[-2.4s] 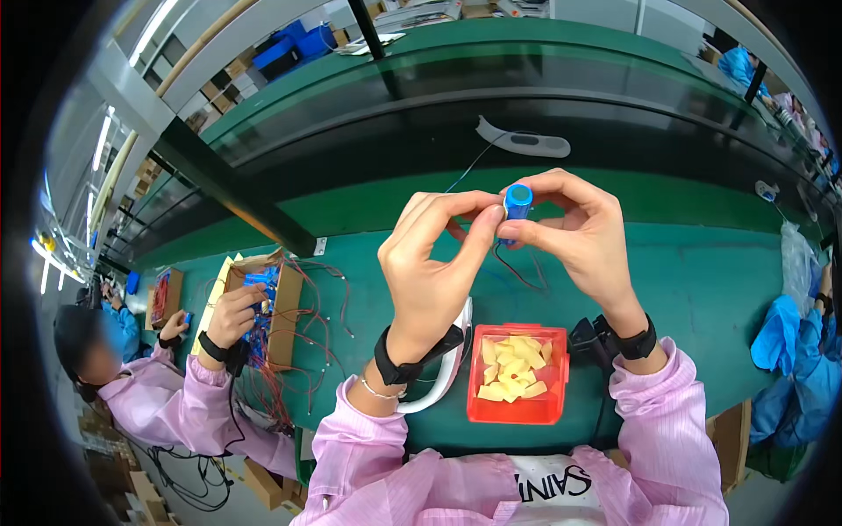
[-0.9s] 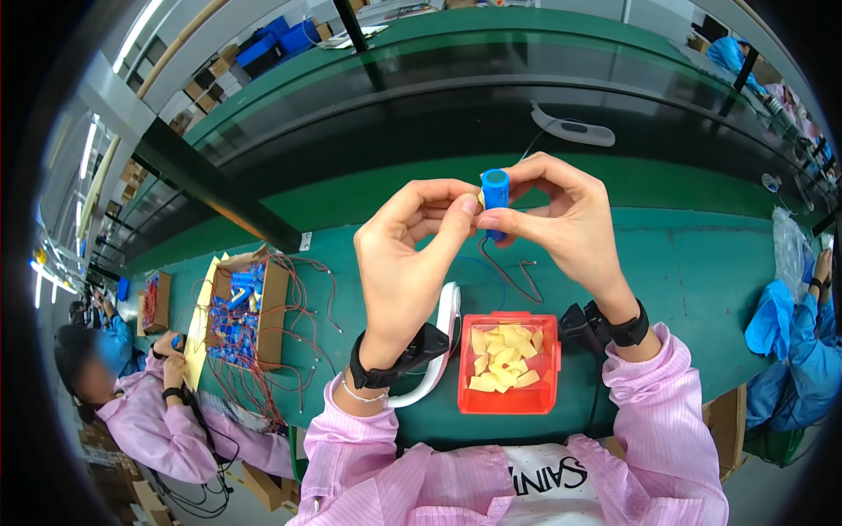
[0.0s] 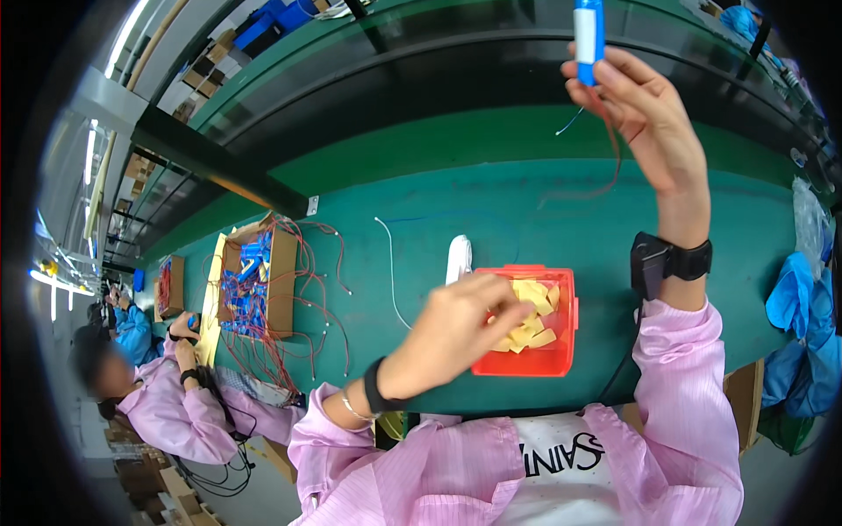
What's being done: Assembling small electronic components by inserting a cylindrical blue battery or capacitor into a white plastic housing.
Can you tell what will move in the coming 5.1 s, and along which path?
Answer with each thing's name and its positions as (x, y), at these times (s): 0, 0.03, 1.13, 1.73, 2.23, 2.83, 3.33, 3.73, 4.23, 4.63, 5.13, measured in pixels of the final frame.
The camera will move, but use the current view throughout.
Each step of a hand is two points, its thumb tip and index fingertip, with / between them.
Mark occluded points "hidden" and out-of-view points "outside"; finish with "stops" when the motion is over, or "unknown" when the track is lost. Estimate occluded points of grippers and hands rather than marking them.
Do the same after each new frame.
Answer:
blue cylindrical battery with wires: (588, 37) (596, 36) (592, 51) (481, 115) (466, 126) (502, 120) (484, 116) (480, 98) (360, 112) (387, 135) hidden
white plastic housing: (459, 260) (459, 260) (401, 184) (445, 37) (379, 47) hidden hidden (668, 11) (394, 85) (420, 109) (461, 144)
left hand: (506, 298)/(499, 286) (521, 319)/(514, 308) (350, 148)/(409, 136) (376, 76)/(461, 39) (381, 95)/(442, 45) (412, 107)/(454, 47) (408, 98)/(442, 52) (417, 91)/(433, 98) (366, 129)/(355, 135) (389, 148)/(375, 147) (405, 139)/(388, 146)
right hand: (599, 72)/(571, 55) (611, 65)/(583, 47) (612, 90)/(583, 63) (504, 157)/(498, 109) (501, 176)/(491, 133) (508, 159)/(514, 93) (496, 160)/(498, 101) (530, 118)/(518, 78) (593, 125)/(602, 94) (571, 178)/(617, 143) (552, 146)/(594, 122)

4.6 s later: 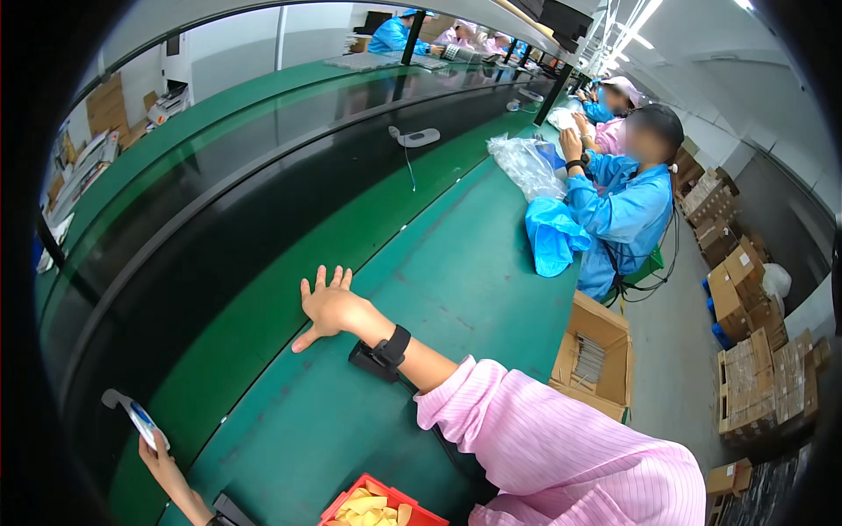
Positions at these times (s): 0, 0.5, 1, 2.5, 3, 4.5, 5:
white plastic housing: (141, 421) (379, 210) stops
left hand: (151, 430)/(142, 431) (154, 419)/(149, 429) (183, 403)/(161, 397) (198, 419)/(160, 414) (225, 429)/(204, 435) (225, 409)/(190, 411) (194, 421)/(168, 409)
right hand: (295, 354)/(311, 276) (259, 332)/(280, 271) (325, 274)/(326, 251) (290, 296)/(286, 282) (314, 304)/(315, 302) (325, 261)/(318, 264) (336, 284)/(326, 275)

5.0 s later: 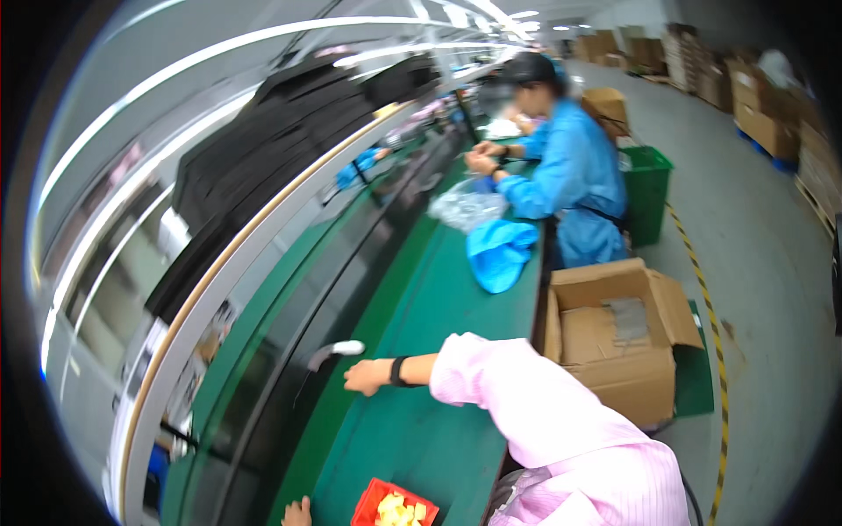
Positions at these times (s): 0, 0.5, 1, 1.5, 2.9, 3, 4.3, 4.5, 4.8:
left hand: (307, 500)/(295, 502) (306, 479)/(288, 485) (297, 489)/(279, 496) (302, 511)/(283, 518) (313, 507)/(303, 515) (310, 519)/outside (335, 510)/(312, 507) stops
right hand: (364, 390)/(357, 387) (364, 365)/(358, 360) (335, 389)/(330, 377) (329, 408)/(323, 397) (380, 405)/(378, 394) (376, 416)/(375, 402) (428, 378)/(383, 369) stops

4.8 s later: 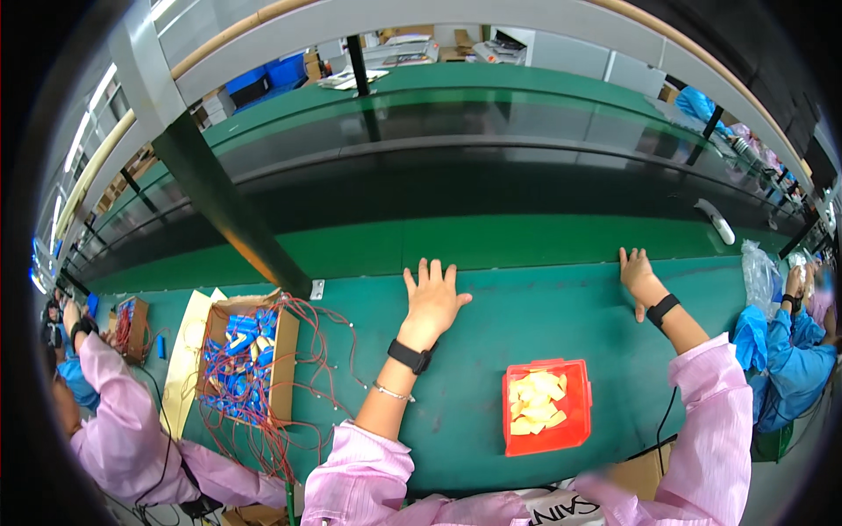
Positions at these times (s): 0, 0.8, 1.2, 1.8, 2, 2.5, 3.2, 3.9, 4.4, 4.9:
left hand: (467, 298)/(450, 266) (486, 324)/(464, 265) (476, 325)/(453, 266) (461, 318)/(433, 263) (474, 314)/(447, 257) (449, 305)/(442, 270) (439, 306)/(442, 275) (435, 309)/(441, 278) unknown
right hand: (640, 320)/(626, 256) (633, 278)/(626, 245) (623, 287)/(616, 249) (627, 307)/(614, 276) (615, 293)/(614, 271) (634, 291)/(623, 260) (701, 205)/(700, 238) (776, 254)/(759, 278) (742, 221)/(747, 231) (719, 278)/(750, 248)

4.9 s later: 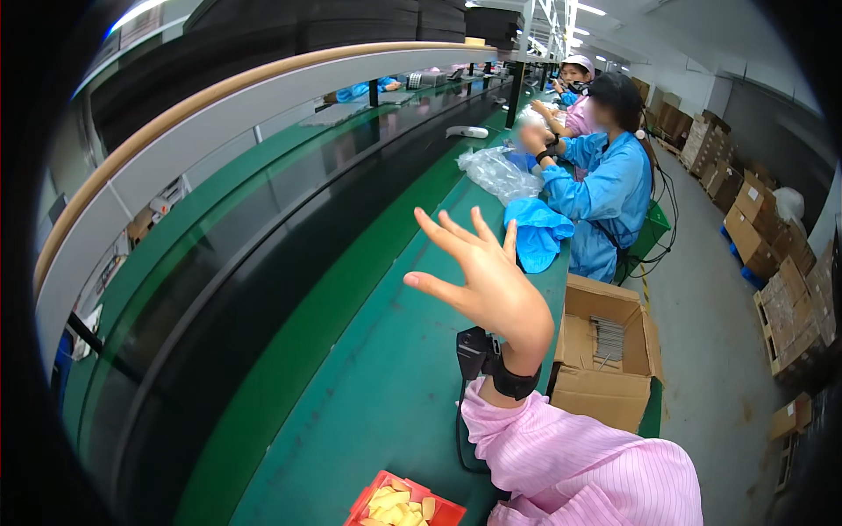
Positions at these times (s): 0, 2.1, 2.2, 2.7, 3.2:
left hand: outside/(169, 525) outside/(204, 499) outside/(203, 498) outside/(203, 490) (235, 520)/(206, 485)
right hand: (413, 285)/(425, 211) (285, 264)/(334, 262) (291, 261)/(338, 260) (293, 277)/(338, 273) (307, 200)/(339, 222)

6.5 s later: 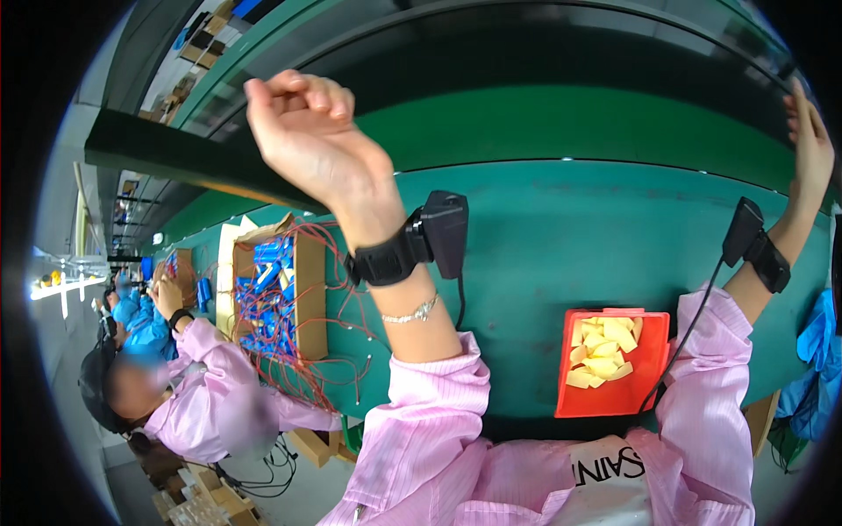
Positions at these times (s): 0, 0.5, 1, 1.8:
left hand: (250, 87)/(299, 87) (81, 400)/(149, 270) (150, 479)/(143, 331) (133, 462)/(142, 324)
right hand: (790, 84)/(782, 91) (783, 123)/(791, 97) unknown

